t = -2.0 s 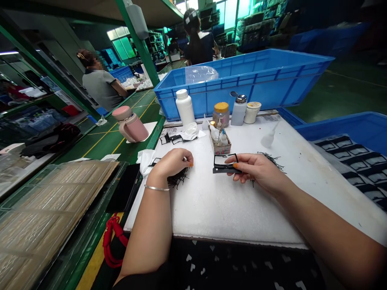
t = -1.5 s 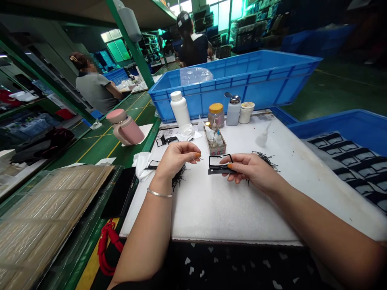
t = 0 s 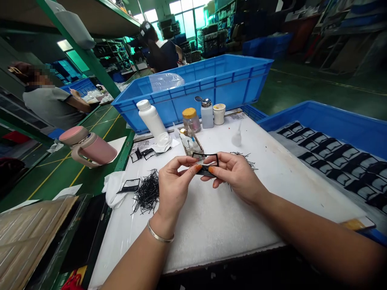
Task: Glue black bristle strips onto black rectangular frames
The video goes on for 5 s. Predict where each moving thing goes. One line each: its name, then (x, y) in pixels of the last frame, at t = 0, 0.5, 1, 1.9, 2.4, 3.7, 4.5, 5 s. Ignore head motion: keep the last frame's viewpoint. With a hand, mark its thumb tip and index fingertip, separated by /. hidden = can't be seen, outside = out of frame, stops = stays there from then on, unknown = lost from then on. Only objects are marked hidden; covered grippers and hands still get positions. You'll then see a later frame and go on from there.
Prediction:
left hand: (200, 165)/(196, 162) (203, 166)/(198, 163) (202, 167)/(197, 163) (205, 169)/(200, 165) (204, 167)/(202, 168) (203, 166)/(202, 167) (205, 167)/(203, 168) (199, 163)/(196, 166)
right hand: (206, 168)/(204, 164) (206, 172)/(205, 165) (206, 173)/(205, 165) (205, 177)/(207, 167) (204, 177)/(206, 166) (206, 174)/(206, 168) (204, 172)/(206, 168) (211, 159)/(206, 165)

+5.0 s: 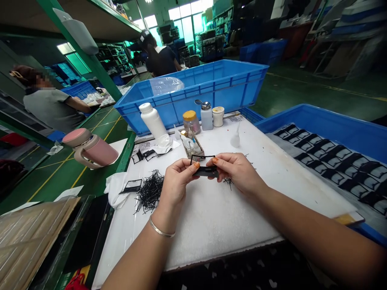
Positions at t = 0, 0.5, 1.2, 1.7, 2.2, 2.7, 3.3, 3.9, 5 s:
black rectangular frame: (204, 165) (209, 164) (204, 161) (208, 168) (212, 178) (209, 176) (196, 170) stops
translucent glue squeeze bottle: (235, 139) (235, 139) (235, 139) (235, 139) (235, 139) (235, 139) (239, 133) (234, 123) (213, 160)
left hand: (200, 163)/(197, 166) (209, 174)/(201, 148) (208, 168)/(212, 158) (203, 174)/(202, 160) (212, 175)/(218, 188) (210, 171)/(217, 185) (194, 163)/(204, 175) (192, 164)/(203, 174) (195, 165)/(208, 176)
right hand: (211, 159)/(207, 164) (216, 155)/(214, 164) (209, 163)/(207, 166) (217, 167)/(218, 169) (214, 169)/(217, 172) (230, 144)/(230, 148) (234, 140)/(240, 121) (236, 125)/(235, 123) (212, 160)/(214, 160)

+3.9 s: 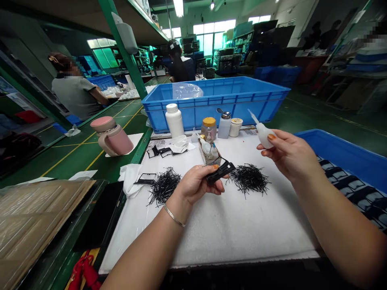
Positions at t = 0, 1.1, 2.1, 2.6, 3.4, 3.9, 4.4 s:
translucent glue squeeze bottle: (264, 135) (248, 163) (249, 163) (250, 163) (263, 160) (263, 159) (271, 155)
right hand: (265, 136)/(262, 134) (244, 164)/(244, 164) (245, 163)/(245, 165) (245, 162)/(245, 165) (260, 159)/(257, 160) (258, 160)/(257, 160) (270, 152)/(263, 158)

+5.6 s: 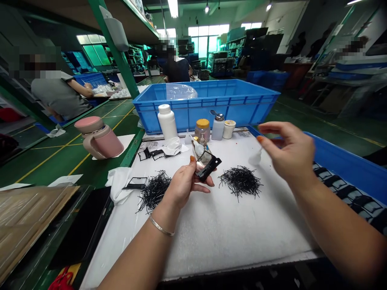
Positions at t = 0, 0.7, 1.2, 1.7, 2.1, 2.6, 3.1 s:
black rectangular frame: (207, 164) (185, 158) (197, 164) (199, 166) (199, 165) (199, 165) (184, 156)
thin metal rod tool: hidden (203, 151) (217, 155) (217, 157) (221, 154) (223, 152) (223, 145)
left hand: (197, 156)/(214, 171) (177, 146)/(193, 162) (187, 151)/(203, 169) (189, 152)/(205, 171) (190, 152)/(205, 171) (191, 152)/(205, 171) (175, 146)/(190, 162)
right hand: (260, 137)/(259, 126) (206, 143)/(206, 147) (228, 142)/(223, 147) (222, 147)/(219, 152) (230, 141)/(227, 148) (234, 138)/(231, 144) (237, 128)/(235, 136)

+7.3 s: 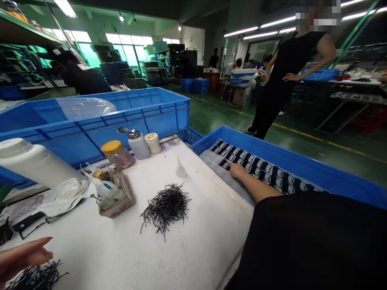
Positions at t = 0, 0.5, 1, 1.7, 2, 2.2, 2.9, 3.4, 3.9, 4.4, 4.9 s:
black rectangular frame: hidden hidden outside (68, 266) (122, 178) (116, 185) (106, 205) (84, 243) (88, 246) (80, 240) (79, 240)
thin black bristle strip: hidden hidden hidden hidden hidden hidden (135, 224) (67, 250) (92, 242) (93, 239) hidden

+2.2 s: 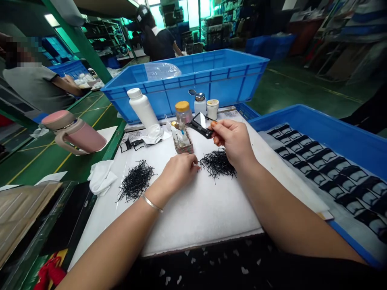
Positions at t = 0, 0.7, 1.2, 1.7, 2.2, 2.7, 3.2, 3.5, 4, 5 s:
black rectangular frame: (201, 126) (192, 139) (180, 155) (180, 158) (178, 153) stops
thin black bristle strip: hidden (198, 163) (173, 155) (182, 157) (183, 156) hidden hidden hidden hidden hidden
left hand: (197, 167)/(196, 167) (192, 170)/(196, 175) (171, 154)/(170, 150) (183, 157)/(182, 156) (181, 155)/(180, 153) (181, 155)/(180, 152) (181, 155)/(178, 149) (181, 155)/(176, 148) (178, 154)/(172, 151) (155, 145)/(154, 137)
right hand: (210, 121)/(212, 132) (197, 135)/(200, 145) (184, 148)/(187, 156) (181, 151)/(182, 157) (182, 151)/(180, 153) (182, 152)/(179, 153) (181, 158)/(179, 154) (180, 158)/(178, 153) (183, 159)/(177, 156) (181, 154)/(181, 156)

